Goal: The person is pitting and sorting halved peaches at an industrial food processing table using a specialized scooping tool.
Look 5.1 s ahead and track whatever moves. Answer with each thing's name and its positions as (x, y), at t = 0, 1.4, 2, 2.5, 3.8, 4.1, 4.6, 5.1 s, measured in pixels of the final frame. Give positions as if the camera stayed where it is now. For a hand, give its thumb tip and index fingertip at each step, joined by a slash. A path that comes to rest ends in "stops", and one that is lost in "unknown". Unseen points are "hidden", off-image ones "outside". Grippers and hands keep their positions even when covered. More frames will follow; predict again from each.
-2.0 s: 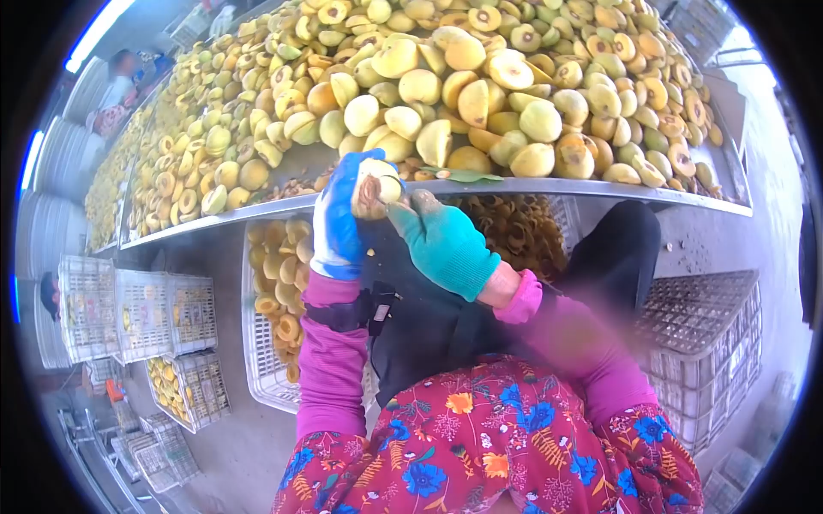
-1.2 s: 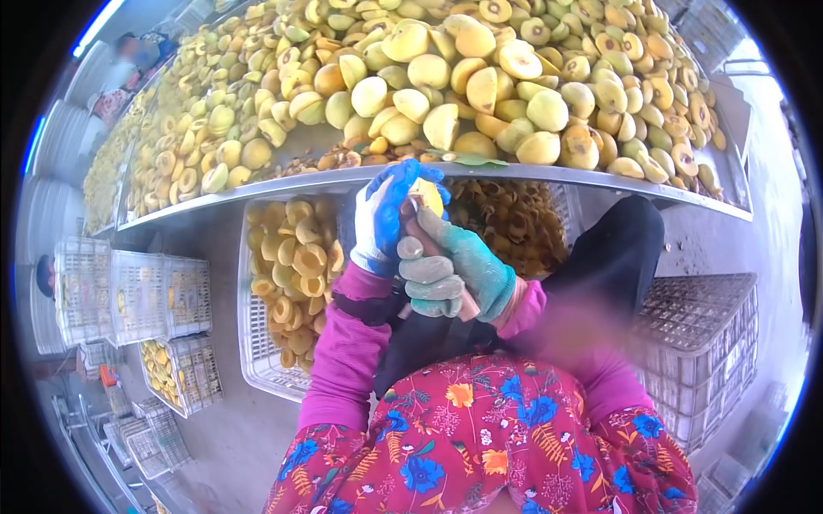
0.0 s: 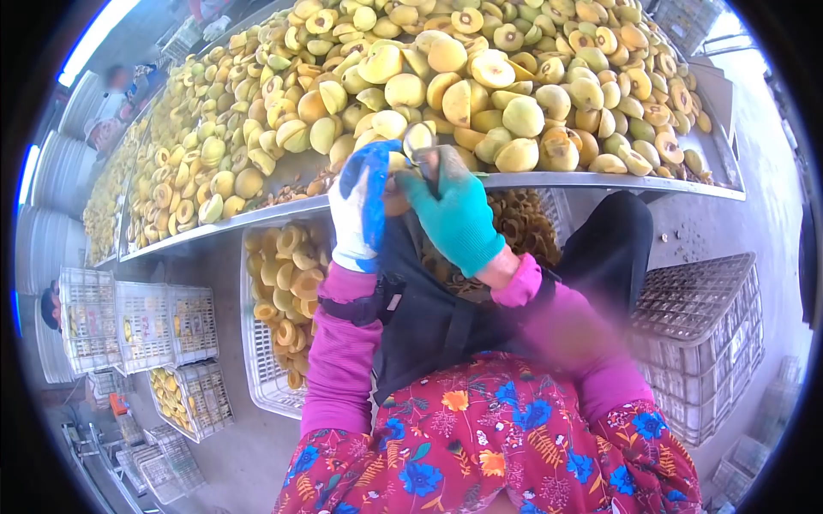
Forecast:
pitting tool with wooden handle: (426, 164) hidden (415, 252) (390, 268) (393, 213) (401, 264) (438, 266) (450, 250)
yellow peach half: (397, 177) (408, 193) (408, 200) (368, 226) hidden hidden hidden hidden
left hand: (383, 163)/(388, 149) (406, 164)/(398, 164) (397, 179)/(401, 173) (330, 220)/(347, 214) (376, 184)/(378, 174) (370, 183)/(385, 183) (329, 158)/(323, 151) (342, 166)/(330, 134)
right hand: (407, 175)/(426, 173) (410, 206)/(399, 227) (405, 210)/(396, 241) (407, 231)/(405, 272) (390, 221)/(390, 234) (388, 221)/(381, 257) (433, 230)/(428, 259) (445, 206)/(433, 242)

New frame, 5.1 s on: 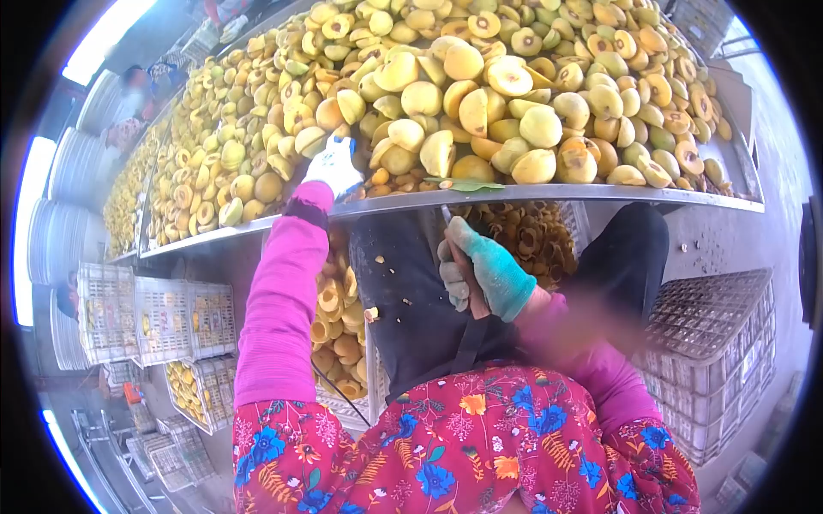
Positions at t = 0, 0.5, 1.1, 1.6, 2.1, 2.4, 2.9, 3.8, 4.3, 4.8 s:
pitting tool with wooden handle: (463, 263) (422, 206) (423, 216) (487, 265) (450, 191) (435, 207) (429, 210) (430, 248) (431, 273) (476, 274)
yellow peach half: (342, 136) (368, 178) (425, 196) (324, 266) hidden hidden hidden hidden hidden hidden
yellow peach half: hidden hidden hidden hidden (403, 155) (420, 195) (428, 198) (430, 183) (429, 212) (319, 277)
left hand: (359, 174)/(348, 141) (338, 166)/(357, 140) (403, 173)/(414, 168) (341, 239)/(321, 228) (398, 157)/(401, 127) (414, 186)/(417, 169) (405, 177)/(413, 172) (415, 163)/(422, 161) (415, 191)/(430, 191) (332, 254)/(319, 246)
right hand: (459, 219)/(446, 255) (417, 212)/(423, 223) (422, 216)/(421, 240) (483, 236)/(476, 266) (447, 202)/(449, 215) (427, 215)/(435, 224) (423, 222)/(427, 229) (424, 200)/(416, 229) (424, 220)/(415, 261) (474, 245)/(467, 279)

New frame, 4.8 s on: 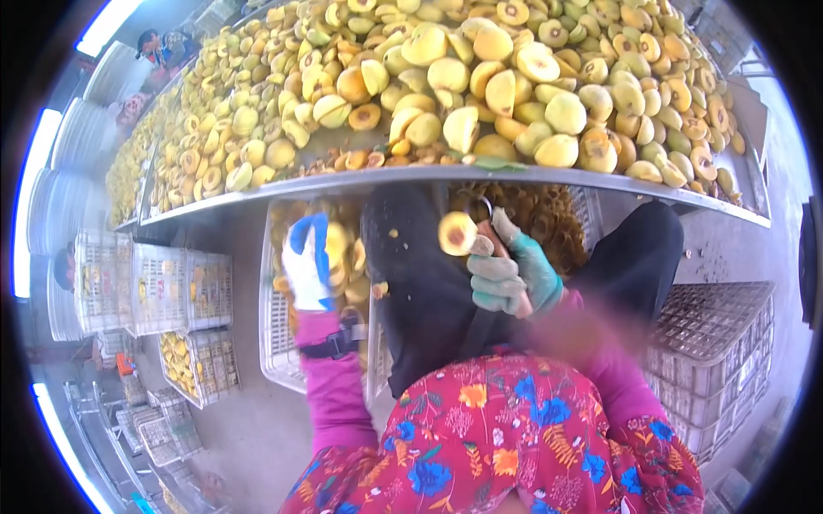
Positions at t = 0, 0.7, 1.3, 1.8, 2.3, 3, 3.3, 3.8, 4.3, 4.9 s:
pitting tool with wooden handle: (498, 249) (439, 171) (431, 186) (500, 265) (469, 154) (456, 186) (447, 192) (446, 191) (451, 260) (501, 276)
yellow peach half: hidden hidden hidden hidden (440, 128) (415, 171) (432, 189) (438, 185) (448, 184) hidden
left hand: (346, 221)/(333, 212) (413, 153)/(413, 136) (405, 153)/(415, 145) (320, 213)/(309, 209) (418, 114)/(436, 102) (422, 181)/(417, 139) (424, 164)/(433, 154) (415, 162)/(427, 153) (434, 158)/(440, 152) (324, 189)/(318, 183)
right hand: (496, 221)/(489, 254) (427, 179)/(440, 186) (426, 193)/(430, 216) (493, 225)/(490, 247) (476, 150)/(470, 178) (454, 190)/(456, 199) (441, 202)/(451, 214) (443, 203)/(453, 216) (441, 198)/(430, 230) (494, 229)/(484, 248)

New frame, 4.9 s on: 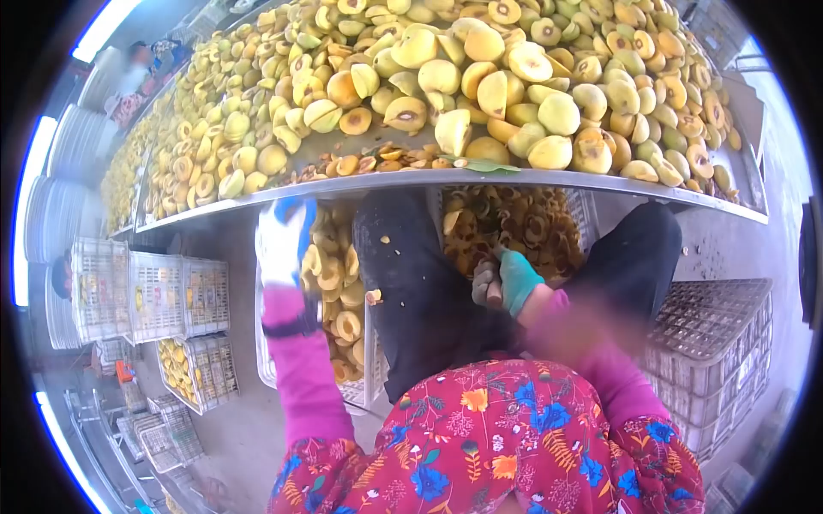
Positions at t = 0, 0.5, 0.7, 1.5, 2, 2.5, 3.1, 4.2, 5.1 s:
pitting tool with wooden handle: (495, 280) (454, 148) (434, 177) (440, 253) (484, 248) (403, 184) (410, 215) (397, 222) (428, 167)
yellow peach half: (406, 113) (405, 126) (414, 170) (418, 204) hidden hidden hidden hidden hidden
yellow peach half: (355, 121) (355, 121) (355, 121) (355, 121) (355, 121) (383, 170) (417, 199) hidden hidden
yellow peach half: hidden hidden hidden hidden hidden (334, 122) (334, 122) (334, 122) (415, 153)
left hand: (315, 196)/(309, 190) (412, 132)/(401, 113) (427, 173)/(416, 145) (397, 180)/(424, 180) (355, 123)/(343, 104) (383, 163)/(380, 138) (392, 178)/(403, 171) (321, 329)/(321, 324) (405, 145)/(414, 133)
right hand: (488, 232)/(478, 253) (447, 162)/(451, 170) (429, 188)/(443, 192) (436, 217)/(434, 254) (482, 206)/(468, 236) (396, 192)/(412, 191) (409, 220)/(411, 234) (403, 203)/(396, 239) (424, 175)/(440, 180)

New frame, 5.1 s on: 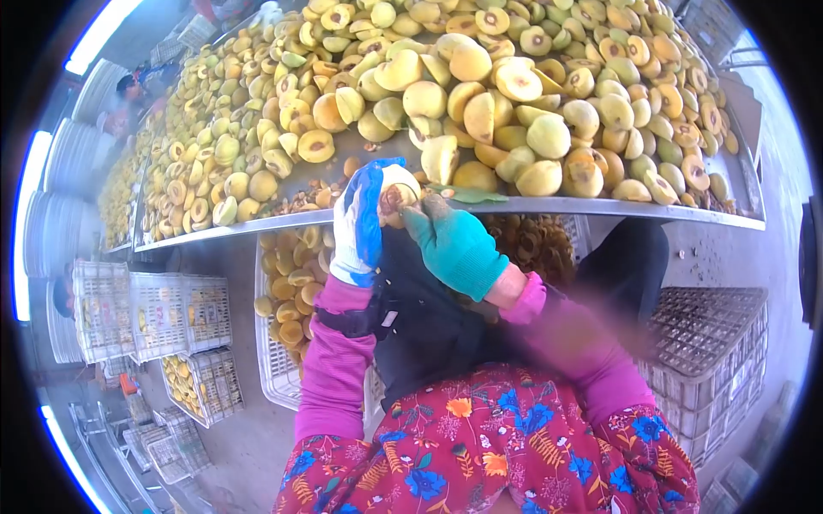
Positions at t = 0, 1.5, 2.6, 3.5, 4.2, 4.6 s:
pitting tool with wooden handle: (413, 204) (483, 207) (450, 287) (437, 298) (400, 205) (416, 226)
yellow peach half: hidden (437, 159) (456, 207) (357, 249) hidden hidden
yellow peach half: (316, 145) (316, 145) (316, 145) (316, 145) (353, 180) (409, 211)
left hand: (388, 187)/(397, 171) (440, 157)/(439, 132) (446, 194)/(446, 177) (365, 241)/(358, 223) (369, 181)/(366, 162) (388, 198)/(389, 184)
right hand: (408, 214)/(425, 215) (479, 216)/(473, 231) (451, 221)/(431, 258) (433, 254)/(434, 302) (393, 216)/(410, 220) (407, 240)/(416, 251)

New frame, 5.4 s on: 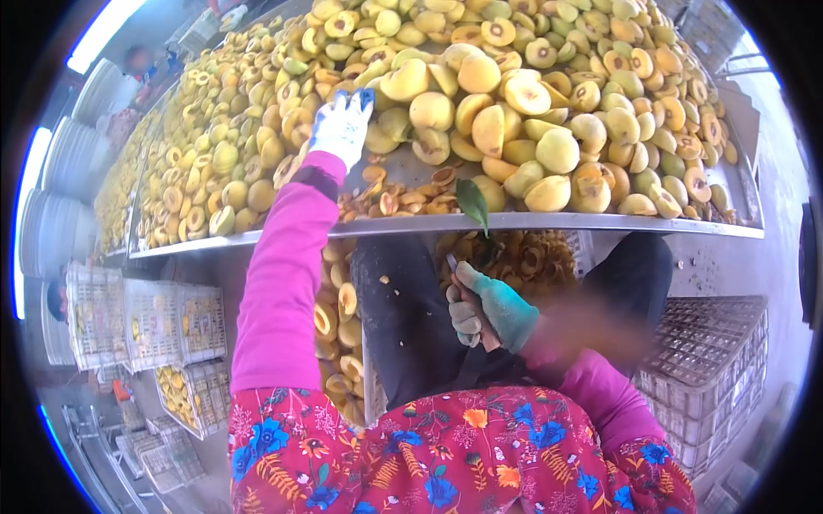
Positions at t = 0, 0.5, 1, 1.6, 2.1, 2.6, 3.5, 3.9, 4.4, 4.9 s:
pitting tool with wooden handle: (469, 299) (428, 218) (431, 241) (451, 319) (434, 318) (479, 324) (432, 242) (430, 239) (442, 316) (485, 326)
yellow peach half: hidden (401, 203) (427, 219) (450, 247) (421, 252) hidden hidden hidden hidden hidden
yellow peach half: hidden (330, 179) (330, 179) (330, 179) (330, 179) (330, 179) (412, 232) (417, 230) (436, 243) hidden
left hand: (340, 133)/(349, 97) (384, 192)/(389, 174) (417, 220)/(411, 194) (438, 231)/(439, 217) (397, 234)/(418, 230) (314, 258)/(294, 249) (404, 228)/(400, 201) (404, 222)/(400, 207) (420, 225)/(430, 218) (333, 273)/(327, 257)
right hand: (461, 267)/(457, 300) (423, 229)/(430, 235) (430, 248)/(422, 261) (451, 271)/(437, 315) (430, 274)/(424, 319) (457, 285)/(459, 317) (428, 255)/(429, 259) (431, 248)/(416, 264) (437, 263)/(422, 302) (471, 286)/(469, 318)

